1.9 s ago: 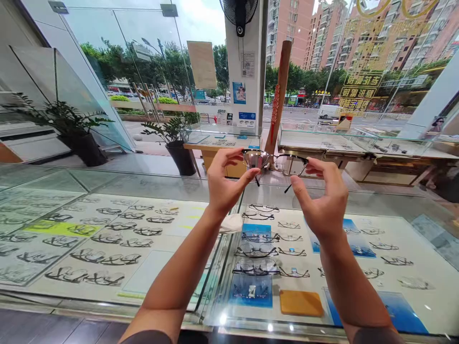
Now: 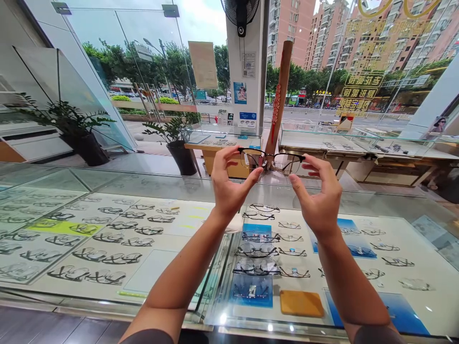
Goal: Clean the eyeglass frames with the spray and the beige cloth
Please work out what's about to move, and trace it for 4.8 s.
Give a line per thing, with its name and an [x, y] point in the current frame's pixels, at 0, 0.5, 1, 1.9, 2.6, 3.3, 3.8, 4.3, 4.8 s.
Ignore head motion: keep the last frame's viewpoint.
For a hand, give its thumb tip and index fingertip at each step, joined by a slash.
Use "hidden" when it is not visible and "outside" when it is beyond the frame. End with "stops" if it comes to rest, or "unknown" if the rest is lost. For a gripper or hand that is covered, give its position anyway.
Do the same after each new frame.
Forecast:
black half-rim eyeglasses: [272, 161] [272, 161] [277, 167] [275, 174] [275, 180] [278, 192] [267, 219] [266, 218] [265, 212]
left hand: [262, 171]/[240, 148] [262, 170]/[239, 147] [269, 182]/[240, 159] [277, 188]/[268, 161] [272, 182]/[262, 160] [274, 196]/[273, 199] [262, 221]/[263, 222] [261, 224]/[262, 225] [261, 213]/[261, 211]
right hand: [293, 176]/[302, 157] [293, 177]/[302, 158] [314, 168]/[312, 163] [291, 179]/[290, 178] [280, 184]/[281, 184] [300, 199]/[298, 197] [303, 205]/[302, 206] [299, 213]/[295, 201] [300, 217]/[291, 207]

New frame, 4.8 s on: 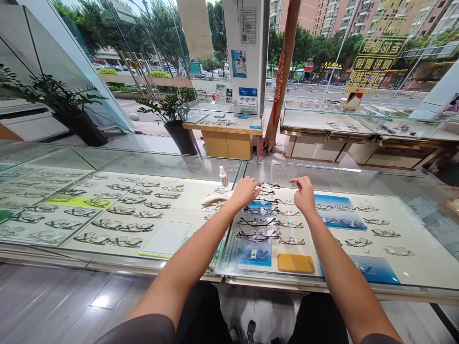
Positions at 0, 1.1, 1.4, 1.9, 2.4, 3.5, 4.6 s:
black half-rim eyeglasses: [264, 188] [270, 182] [273, 182] [275, 188] [273, 185] [275, 186] [273, 192]
left hand: [260, 189]/[260, 188] [263, 181]/[264, 183] [271, 183]/[270, 185] [275, 187]/[273, 189] [274, 186]/[271, 187] [275, 189]/[273, 191] [269, 194]/[267, 198]
right hand: [298, 192]/[289, 183] [298, 191]/[290, 185] [289, 192]/[284, 186] [279, 190]/[281, 190] [279, 191]/[279, 190] [277, 190]/[277, 193] [280, 194]/[285, 200]

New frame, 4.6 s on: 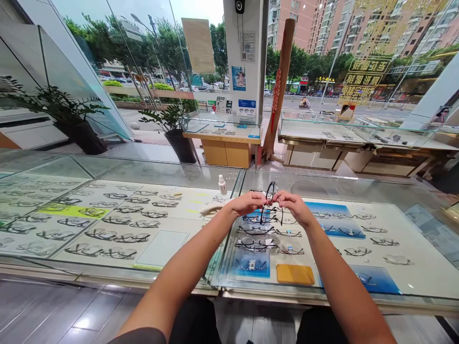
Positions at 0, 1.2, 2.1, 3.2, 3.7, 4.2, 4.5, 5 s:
black half-rim eyeglasses: [271, 200] [275, 197] [266, 191] [289, 190] [288, 188] [289, 188] [284, 191] [277, 194]
small white spray bottle: [222, 185] [222, 185] [222, 185] [222, 185] [224, 182] [239, 178] [247, 186] [255, 192]
left hand: [268, 202]/[266, 206] [273, 199]/[269, 201] [261, 185]/[261, 186] [229, 178]/[214, 166] [228, 184]/[226, 180] [246, 175]/[243, 181] [239, 169]/[247, 194] [256, 180]/[259, 194]
right hand: [278, 202]/[283, 208] [277, 195]/[279, 198] [283, 198]/[283, 190] [277, 195]/[273, 192] [276, 195]/[272, 193] [279, 192]/[274, 192] [278, 196]/[268, 198] [272, 201]/[263, 207]

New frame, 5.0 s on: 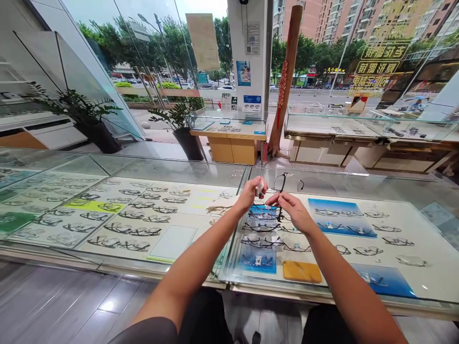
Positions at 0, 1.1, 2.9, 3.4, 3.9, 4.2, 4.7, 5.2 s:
black half-rim eyeglasses: [283, 191] [292, 187] [293, 187] [293, 187] [294, 185] [289, 189] [287, 189] [292, 190]
small white spray bottle: [260, 189] [269, 195] [231, 178] [233, 182] stops
beige cleaning cloth: [220, 209] [220, 209] [220, 209] [242, 206] [249, 205] [262, 207] [266, 206] [266, 212]
left hand: [261, 177]/[265, 191] [278, 192]/[272, 200] [228, 167]/[227, 169] [241, 211]/[242, 208] [251, 179]/[247, 181] [262, 179]/[259, 185] [263, 183]/[263, 186] [261, 189]/[264, 198]
right hand: [278, 198]/[269, 204] [285, 192]/[277, 193] [291, 187]/[281, 192] [290, 187]/[281, 192] [289, 188]/[280, 192] [287, 192]/[275, 196] [282, 195]/[271, 197] [289, 191]/[278, 196]

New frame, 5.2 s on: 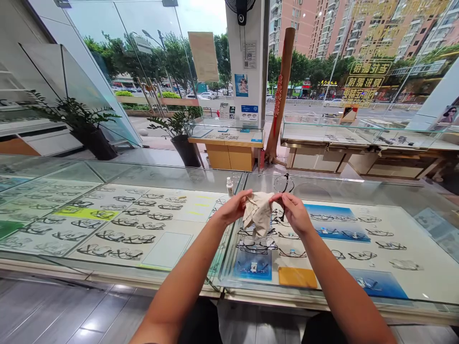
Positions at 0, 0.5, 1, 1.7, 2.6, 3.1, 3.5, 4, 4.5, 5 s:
black half-rim eyeglasses: [285, 194] [278, 199] [279, 197] [278, 199] [269, 203] [269, 204] [267, 204] stops
beige cleaning cloth: [258, 212] [259, 225] [256, 225] [255, 202] [261, 204] [263, 206] [261, 211] [257, 205] [257, 207] [259, 203]
left hand: [256, 194]/[259, 203] [264, 211]/[267, 214] [263, 206]/[267, 209] [254, 187]/[248, 192] [257, 194]/[261, 197] [264, 196]/[263, 194] [266, 199]/[264, 208] [267, 202]/[263, 198] [264, 196]/[264, 203] [264, 199]/[262, 193]
right hand: [282, 195]/[272, 200] [275, 202]/[265, 208] [277, 200]/[267, 206] [275, 200]/[266, 207] [265, 207]/[258, 216] [265, 210]/[258, 219] [263, 211]/[257, 220] [263, 211]/[255, 220] [263, 209]/[257, 218] [264, 209]/[259, 218]

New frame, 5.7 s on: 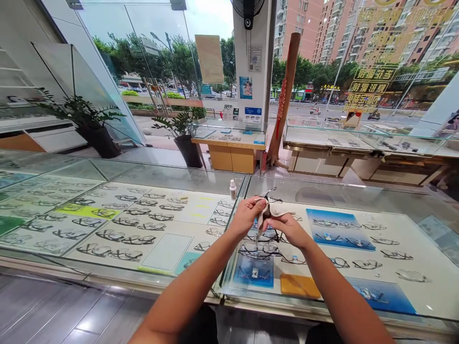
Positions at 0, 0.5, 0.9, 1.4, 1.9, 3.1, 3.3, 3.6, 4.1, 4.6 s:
black half-rim eyeglasses: [270, 208] [268, 206] [273, 206] [271, 208] [268, 210] [289, 197] [288, 199] [285, 202] [283, 202] [281, 200]
beige cleaning cloth: [263, 215] [261, 210] [262, 211] [261, 213] [260, 215] [271, 215] [270, 219] [266, 224] [271, 226] [275, 222]
left hand: [268, 201]/[266, 212] [271, 206]/[265, 208] [268, 205]/[270, 206] [265, 203]/[268, 210] [264, 198]/[266, 209] [269, 206]/[279, 213] [268, 208]/[277, 221] [265, 213]/[272, 229] [273, 214]/[273, 227] [278, 208]/[281, 208]
right hand: [267, 220]/[263, 232] [267, 218]/[259, 227] [272, 215]/[267, 221] [270, 217]/[266, 222] [266, 218]/[262, 225] [290, 202]/[285, 204] [289, 204]/[283, 207] [286, 208]/[280, 214] [282, 208]/[277, 213] [277, 206]/[271, 209]

